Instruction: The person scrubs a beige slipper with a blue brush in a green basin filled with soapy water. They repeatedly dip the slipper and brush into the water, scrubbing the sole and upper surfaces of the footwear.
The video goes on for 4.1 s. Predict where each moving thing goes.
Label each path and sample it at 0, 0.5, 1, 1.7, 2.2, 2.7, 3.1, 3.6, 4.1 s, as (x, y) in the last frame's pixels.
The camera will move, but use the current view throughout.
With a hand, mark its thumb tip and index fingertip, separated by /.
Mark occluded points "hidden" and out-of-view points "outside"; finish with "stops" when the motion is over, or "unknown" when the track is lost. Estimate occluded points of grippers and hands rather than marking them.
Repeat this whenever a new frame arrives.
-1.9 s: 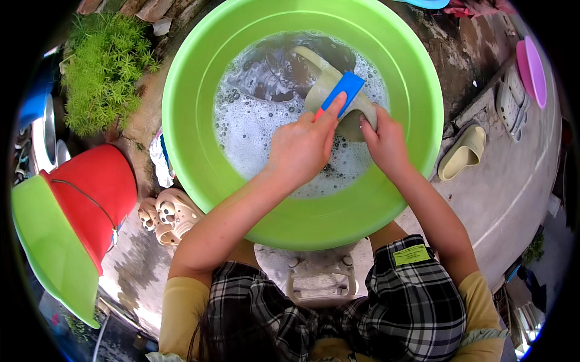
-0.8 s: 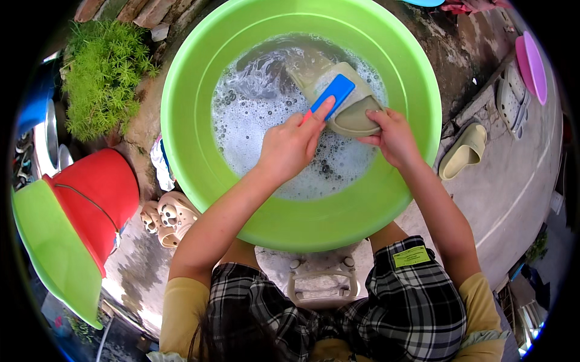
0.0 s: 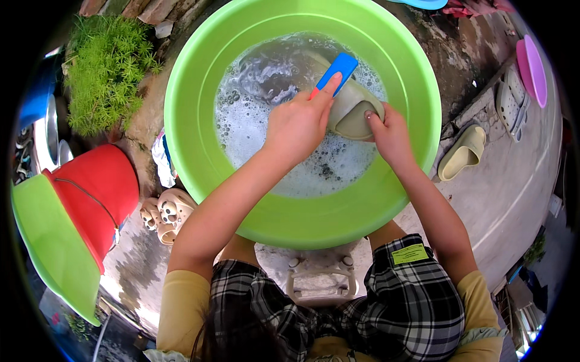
beige slipper: (343, 98) (331, 93) (327, 100) (328, 100) (329, 100) (337, 98) (336, 84) (324, 84) (328, 84)
blue scrub brush with red handle: (331, 80) (353, 108) (295, 76) (276, 65) (356, 121) (321, 79) (333, 129) (348, 120) (348, 125)
left hand: (326, 104)/(338, 78) (335, 127)/(347, 102) (297, 96)/(299, 71) (276, 79)/(277, 63) (334, 137)/(347, 113) (314, 104)/(322, 77) (321, 154)/(335, 128) (347, 146)/(340, 116) (346, 156)/(338, 134)
right hand: (368, 112)/(365, 112) (360, 125)/(365, 104) (356, 132)/(362, 110) (358, 132)/(361, 111) (358, 133)/(362, 114) (356, 121)/(363, 116) (372, 113)/(366, 102) (365, 119)/(357, 99) (363, 120)/(357, 102)

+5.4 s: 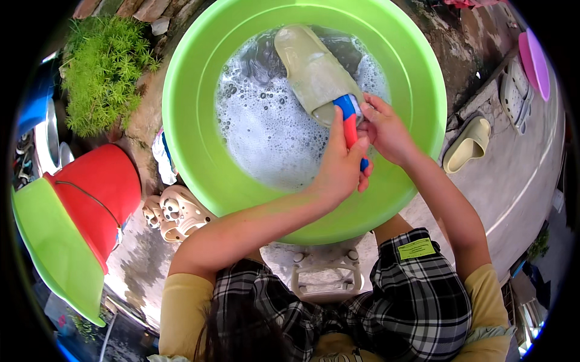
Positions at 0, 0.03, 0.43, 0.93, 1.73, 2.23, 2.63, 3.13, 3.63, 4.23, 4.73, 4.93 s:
beige slipper: (318, 75) (317, 76) (319, 77) (317, 75) (318, 76) (316, 77) (319, 73) (343, 73) (341, 77) stops
blue scrub brush with red handle: (349, 122) (340, 114) (355, 122) (341, 111) (326, 123) (330, 128) (334, 125) (304, 86) (355, 111) (362, 112) (281, 56) (366, 109)
left hand: (371, 151)/(357, 126) (365, 136)/(345, 111) (368, 137)/(346, 109) (361, 129)/(339, 99) (347, 139)/(339, 134) (349, 135)/(342, 136) (351, 131)/(346, 134) (317, 124)/(307, 91) (331, 121)/(334, 93) (329, 112)/(331, 87) (286, 74)/(282, 56) (336, 120)/(342, 93)
right hand: (362, 103)/(352, 97) (361, 104)/(351, 99) (365, 103)/(356, 101) (366, 101)/(355, 99) (356, 116)/(356, 99) (356, 117)/(356, 101) (360, 111)/(360, 97) (371, 98)/(371, 92) (379, 104)/(369, 106) (380, 105)/(371, 102) (379, 105)/(378, 98) (383, 105)/(379, 101)

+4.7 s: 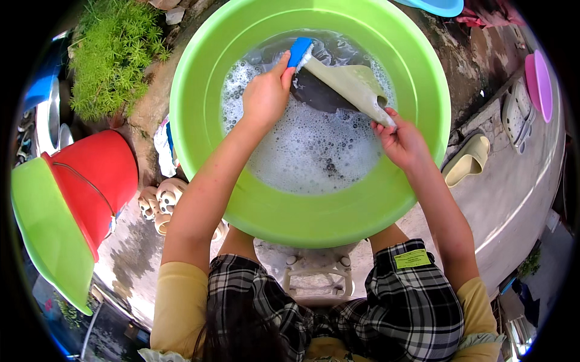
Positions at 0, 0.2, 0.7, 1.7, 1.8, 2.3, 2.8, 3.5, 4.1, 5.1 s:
beige slipper: (350, 85) (353, 86) (370, 82) (366, 76) (345, 71) (366, 117) (371, 103) (360, 123) (357, 119) (369, 108)
blue scrub brush with red handle: (296, 58) (375, 118) (342, 69) (340, 71) (355, 85) (345, 86) (355, 94) (349, 103) (346, 104) (360, 96)
left hand: (300, 76)/(298, 58) (344, 127)/(353, 101) (339, 102)/(336, 69) (333, 107)/(334, 70) (333, 110)/(333, 74) (345, 117)/(349, 93) (350, 120)/(355, 94) (340, 127)/(347, 104) (327, 116)/(326, 93) (356, 127)/(360, 98)
right hand: (387, 115)/(386, 109) (390, 116)/(387, 111) (379, 100)/(383, 95) (361, 91)/(369, 80) (362, 99)/(370, 86) (389, 141)/(394, 117) (388, 133)/(402, 97) (387, 136)/(387, 117) (384, 141)/(382, 117) (389, 130)/(398, 98)

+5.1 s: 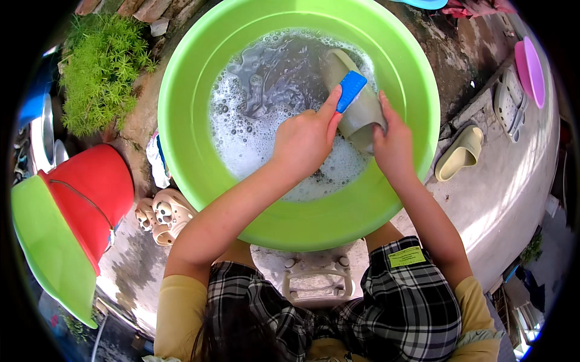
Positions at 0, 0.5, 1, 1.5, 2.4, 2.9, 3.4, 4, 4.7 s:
beige slipper: (357, 107) (346, 108) (348, 103) (349, 101) (354, 87) (362, 92) (355, 98) (353, 98) (329, 141)
blue scrub brush with red handle: (346, 96) (328, 94) (359, 133) (356, 127) (359, 117) (348, 94) (316, 84) (272, 41) (285, 68)
left hand: (344, 128)/(346, 97) (323, 120)/(324, 96) (338, 153)/(352, 126) (339, 146)/(352, 119) (334, 134)/(347, 104) (327, 121)/(338, 89) (311, 117)/(313, 85) (281, 64)/(270, 44) (303, 102)/(289, 64)
right hand: (378, 127)/(386, 95) (374, 133)/(375, 96) (377, 122)/(374, 96) (380, 117)/(377, 97) (386, 116)/(375, 113) (387, 116)/(376, 115) (382, 118)/(374, 107) (385, 122)/(381, 100) (316, 164)/(324, 73)

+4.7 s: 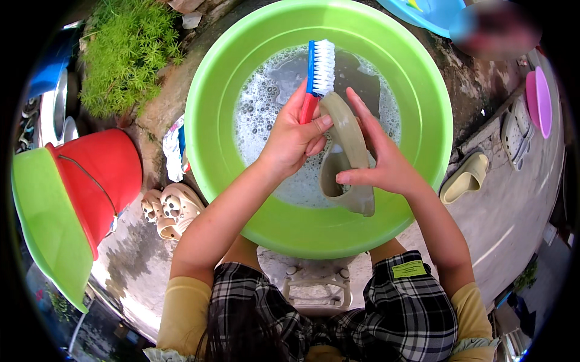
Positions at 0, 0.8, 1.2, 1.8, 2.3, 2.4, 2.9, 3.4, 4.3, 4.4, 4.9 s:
beige slipper: (350, 156) (356, 157) (343, 159) (345, 166) (361, 166) (352, 171) (356, 169) (357, 172) (349, 170) (358, 166) (355, 164)
blue scrub brush with red handle: (315, 81) (342, 130) (314, 115) (322, 110) (352, 141) (326, 100) (348, 137) (343, 128) (335, 108) (328, 111) (315, 116)
left hand: (330, 117)/(318, 79) (341, 154)/(325, 113) (328, 149)/(302, 111) (335, 148)/(311, 107) (346, 163)/(329, 116) (339, 142)/(317, 98) (332, 154)/(334, 112) (319, 157)/(348, 130) (316, 126)/(332, 99) (306, 131)/(320, 106) (305, 127)/(316, 103)
right hand: (338, 176)/(352, 92) (340, 151)/(368, 91) (330, 158)/(352, 96) (329, 167)/(354, 102) (349, 164)/(364, 102) (346, 169)/(361, 103) (343, 163)/(357, 110) (344, 166)/(354, 114) (338, 148)/(337, 137) (342, 141)/(342, 131) (341, 146)/(338, 137)

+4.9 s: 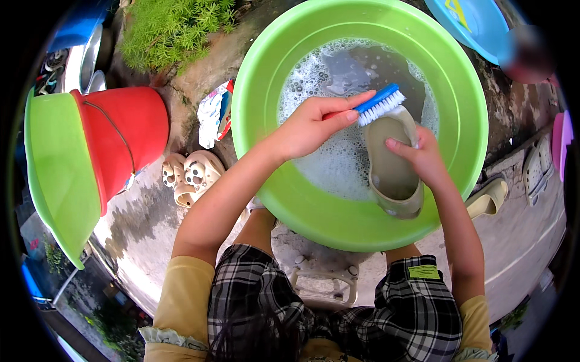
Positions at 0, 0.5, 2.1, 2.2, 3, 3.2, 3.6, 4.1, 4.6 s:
beige slipper: (394, 163) (401, 160) (398, 156) (403, 154) (391, 162) (400, 148) (396, 141) (368, 122) (390, 137)
blue scrub brush with red handle: (370, 108) (366, 132) (394, 121) (394, 138) (385, 110) (389, 163) (359, 80) (301, 62) (328, 85)
left hand: (359, 117)/(372, 97) (357, 147)/(360, 118) (377, 136)/(397, 112) (376, 147)/(398, 125) (373, 138)/(392, 118) (372, 170)/(395, 157) (365, 111)/(357, 90) (326, 76)/(319, 88) (310, 94)/(319, 83)
right hand: (385, 143)/(383, 134) (402, 137)/(398, 130) (428, 103)/(414, 112) (427, 103)/(414, 113) (424, 106)/(414, 122) (425, 102)/(419, 120) (418, 92)/(407, 103) (401, 160)/(398, 120) (427, 145)/(421, 121)

